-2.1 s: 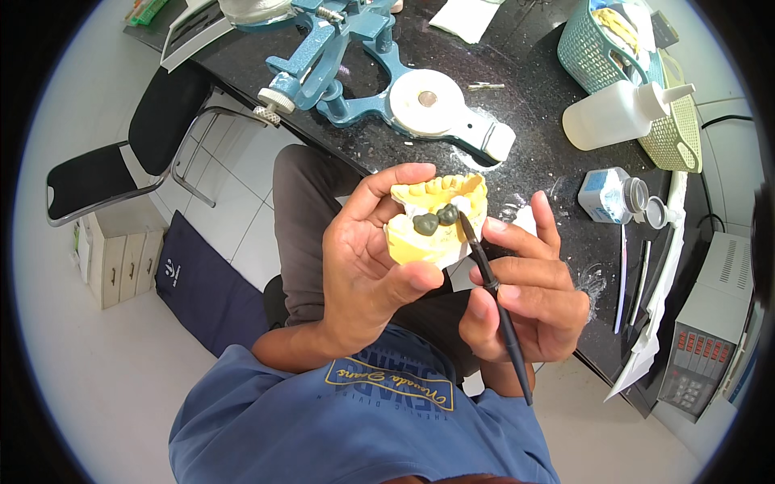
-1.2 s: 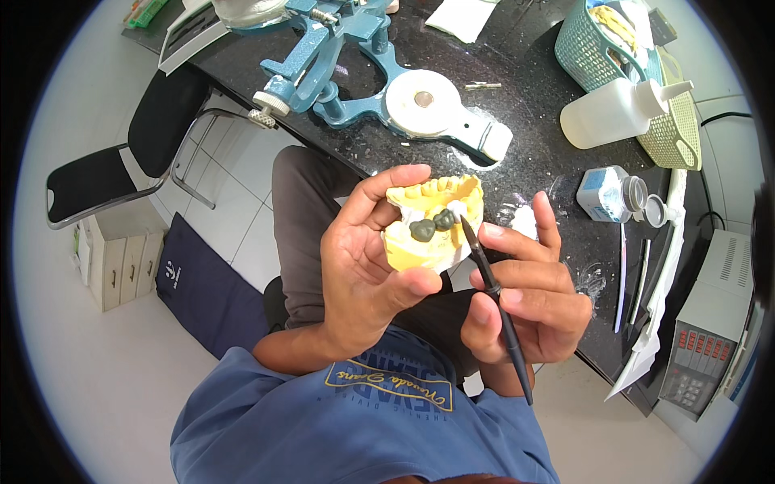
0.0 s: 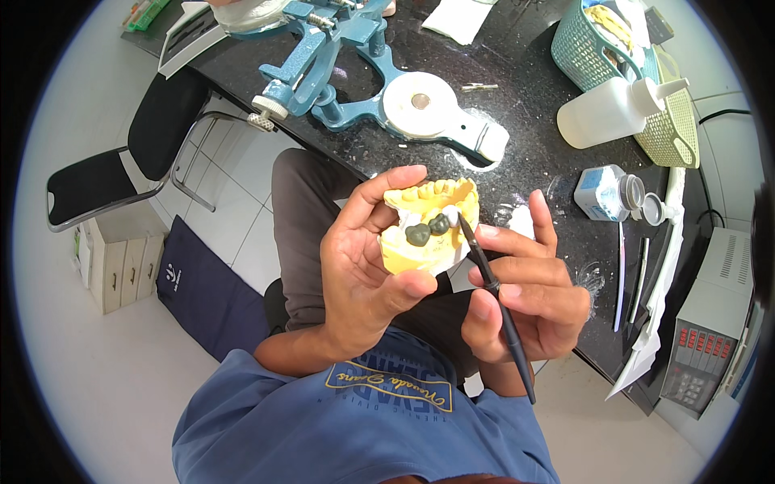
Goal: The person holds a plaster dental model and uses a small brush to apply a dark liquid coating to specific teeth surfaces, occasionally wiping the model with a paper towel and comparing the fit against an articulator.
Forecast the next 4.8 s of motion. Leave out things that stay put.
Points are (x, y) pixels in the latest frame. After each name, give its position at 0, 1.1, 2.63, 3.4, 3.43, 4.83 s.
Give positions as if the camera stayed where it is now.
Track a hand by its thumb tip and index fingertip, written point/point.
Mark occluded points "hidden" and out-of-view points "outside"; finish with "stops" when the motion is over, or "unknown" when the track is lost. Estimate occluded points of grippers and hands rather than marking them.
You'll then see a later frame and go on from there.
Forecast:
yellow plaster dental model: (429, 227) (422, 223) (416, 230) (394, 238) (392, 235) (366, 206)
small black brush: hidden (493, 300) (567, 316) hidden hidden (587, 106)
left hand: (425, 286)/(412, 171) (404, 269)/(408, 158) (373, 259)/(415, 173) (338, 285)/(406, 169) (335, 280)/(403, 167) (325, 256)/(358, 154)

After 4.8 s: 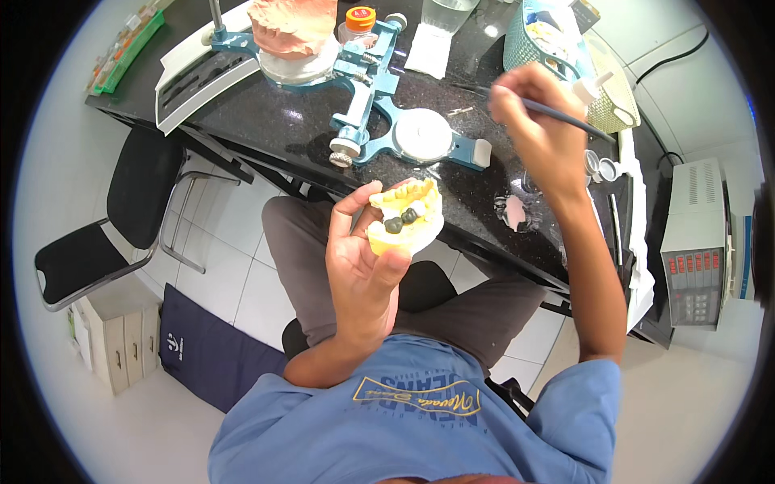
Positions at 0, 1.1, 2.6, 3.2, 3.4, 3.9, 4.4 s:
yellow plaster dental model: (407, 218) (469, 221) stops
small black brush: (541, 109) (543, 277) (538, 273) stops
left hand: (402, 255)/(379, 182) (487, 257)/(423, 177) (493, 264)/(417, 173) unknown
right hand: (500, 92)/(500, 91) (509, 262)/(542, 250) (498, 267)/(532, 253) (498, 265)/(532, 251) (500, 266)/(533, 252) (497, 268)/(532, 254) (491, 269)/(525, 252)

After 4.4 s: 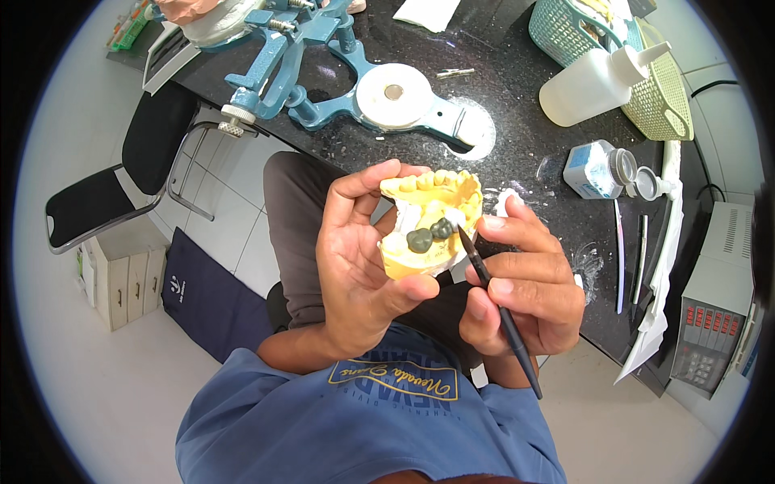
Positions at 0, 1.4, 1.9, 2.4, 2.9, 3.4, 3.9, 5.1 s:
yellow plaster dental model: (430, 223) hidden hidden hidden hidden hidden (429, 223) (371, 206)

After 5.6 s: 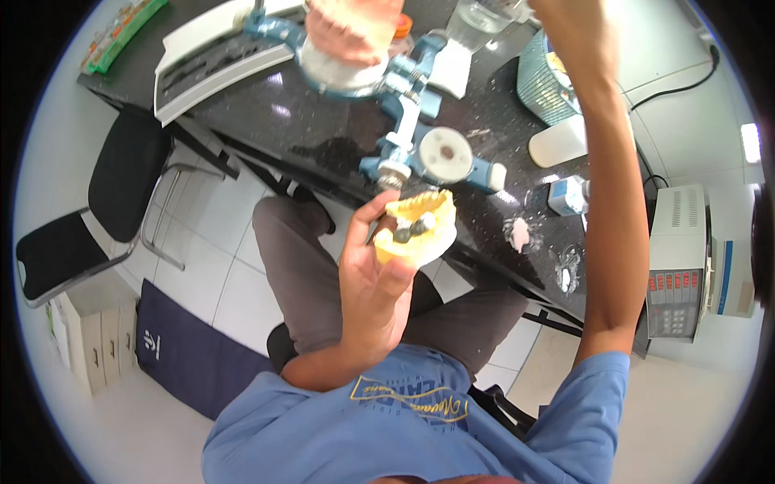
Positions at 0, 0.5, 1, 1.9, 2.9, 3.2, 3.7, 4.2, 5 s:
yellow plaster dental model: (415, 227) (425, 229) (457, 237) stops
small black brush: (579, 85) (508, 113) (538, 292) (528, 290) stops
left hand: (401, 260)/(394, 193) (405, 259)/(405, 192) (471, 276)/(413, 196) (486, 275)/(416, 194) (488, 280)/(418, 194) unknown
right hand: outside (490, 97)/(496, 94) (506, 270)/(535, 262) (486, 279)/(520, 266) stops

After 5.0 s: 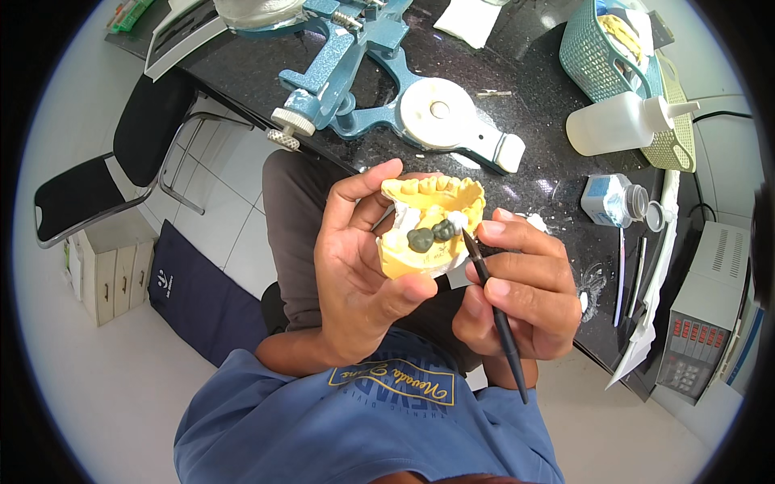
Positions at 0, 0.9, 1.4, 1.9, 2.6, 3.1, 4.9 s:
small black brush: (499, 312) hidden hidden (505, 312) (510, 313) (517, 312) (508, 313)

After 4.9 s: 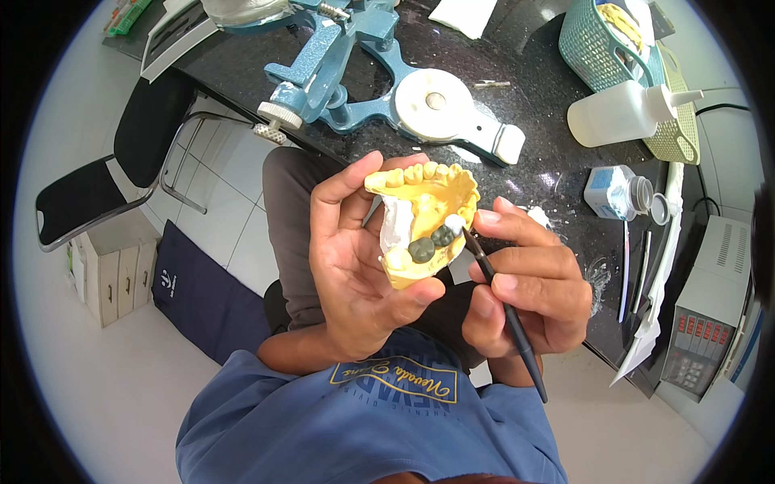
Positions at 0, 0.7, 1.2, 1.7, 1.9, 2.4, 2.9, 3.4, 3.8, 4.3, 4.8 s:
left hand: (446, 289)/(368, 149) (423, 284)/(381, 151) (423, 284)/(383, 152) (426, 286)/(382, 153) (428, 284)/(381, 153) (425, 285)/(382, 153) (409, 275)/(382, 149) (409, 272)/(380, 149) (408, 273)/(380, 148) (411, 272)/(382, 151) (422, 275)/(379, 161)
right hand: (457, 286)/(503, 275) (461, 278)/(510, 268) (449, 275)/(496, 265) (447, 276)/(492, 267) (445, 280)/(493, 271) (450, 274)/(497, 267) (451, 274)/(495, 265) (448, 273)/(489, 264) (467, 281)/(504, 262) (447, 274)/(493, 265) (453, 273)/(498, 261)

